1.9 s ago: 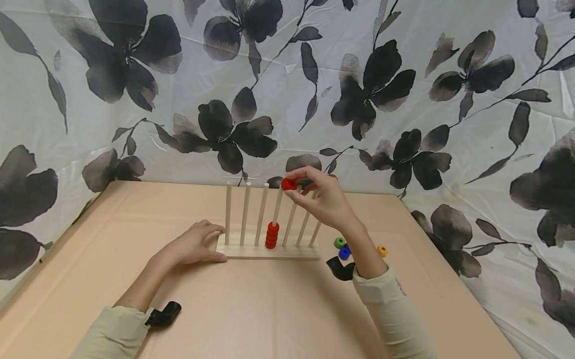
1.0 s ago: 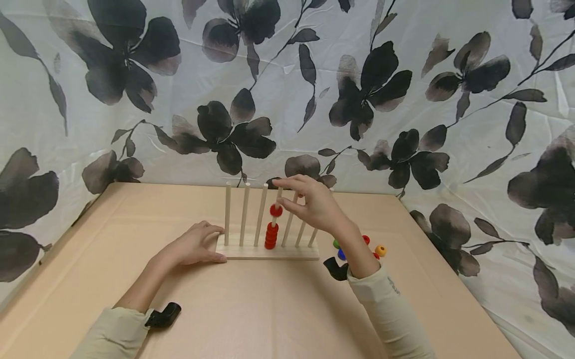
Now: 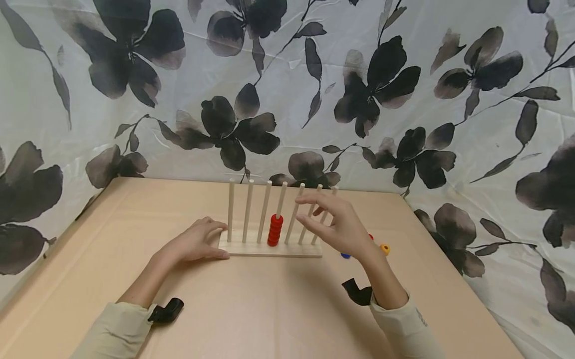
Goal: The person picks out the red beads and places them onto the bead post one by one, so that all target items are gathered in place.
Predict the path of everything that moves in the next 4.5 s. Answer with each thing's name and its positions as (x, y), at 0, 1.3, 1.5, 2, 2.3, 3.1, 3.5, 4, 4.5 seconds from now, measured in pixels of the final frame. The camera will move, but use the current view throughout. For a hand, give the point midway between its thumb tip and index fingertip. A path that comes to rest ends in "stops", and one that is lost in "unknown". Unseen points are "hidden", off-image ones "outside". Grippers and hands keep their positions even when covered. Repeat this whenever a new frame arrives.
right hand: (295, 212) (325, 244) (332, 245) (347, 244) (356, 244) (365, 255) (365, 257) (362, 259) (361, 259)

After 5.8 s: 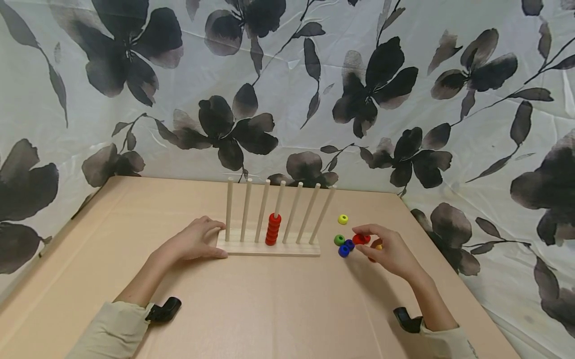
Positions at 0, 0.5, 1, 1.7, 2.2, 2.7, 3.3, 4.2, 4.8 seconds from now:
red bead: (358, 240) (352, 236) (348, 232) (342, 224) (335, 216) (325, 205) (306, 189) (285, 179) (281, 193)
right hand: (355, 242) (349, 238) (345, 236) (337, 229) (331, 220) (321, 208) (302, 193) (279, 183) (279, 184)

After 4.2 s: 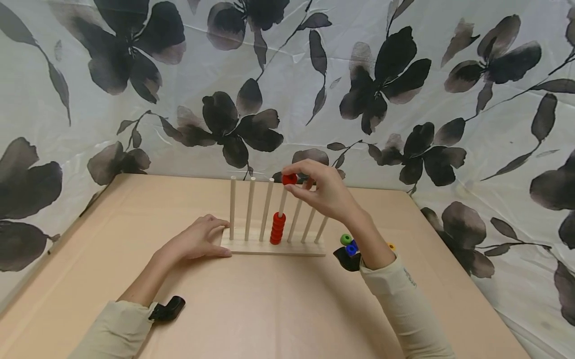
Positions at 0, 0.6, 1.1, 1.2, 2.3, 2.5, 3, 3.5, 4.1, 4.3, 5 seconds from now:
red bead: (289, 178) (284, 193) (281, 211) stops
right hand: (282, 183) (282, 184) (286, 187) (287, 188) (318, 211) (324, 215) (337, 220) (353, 225) (365, 229) (367, 231) (373, 237)

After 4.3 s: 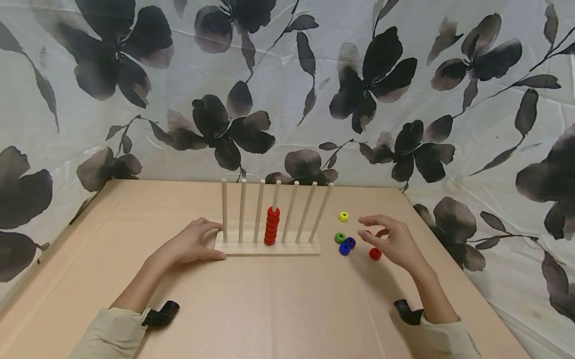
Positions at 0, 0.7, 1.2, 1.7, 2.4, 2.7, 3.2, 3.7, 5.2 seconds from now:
red bead: (376, 253) (376, 253) (376, 253) (376, 253) (376, 253) (375, 252) (375, 253) (376, 252) (375, 235)
right hand: (359, 229) (365, 235) (369, 240) (372, 243) (372, 252) (373, 255) (372, 257) (372, 255) (373, 236)

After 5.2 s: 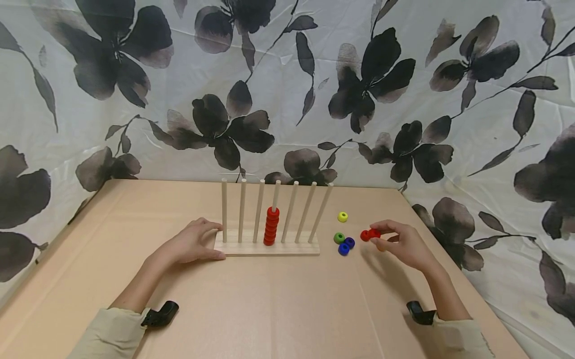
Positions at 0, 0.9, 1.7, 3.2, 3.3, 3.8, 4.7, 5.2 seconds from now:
red bead: (374, 234) (367, 222) (360, 213) (340, 195) (337, 195) (328, 192) (304, 182) (289, 179)
right hand: (372, 235) (365, 223) (357, 215) (339, 198) (337, 197) (326, 194) (300, 186) (284, 182)

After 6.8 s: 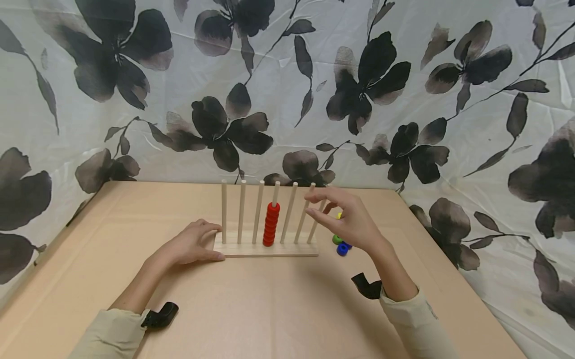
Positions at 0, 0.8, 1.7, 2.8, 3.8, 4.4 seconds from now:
right hand: (306, 208) (324, 222) (348, 228) (361, 232) (358, 237) (360, 231)

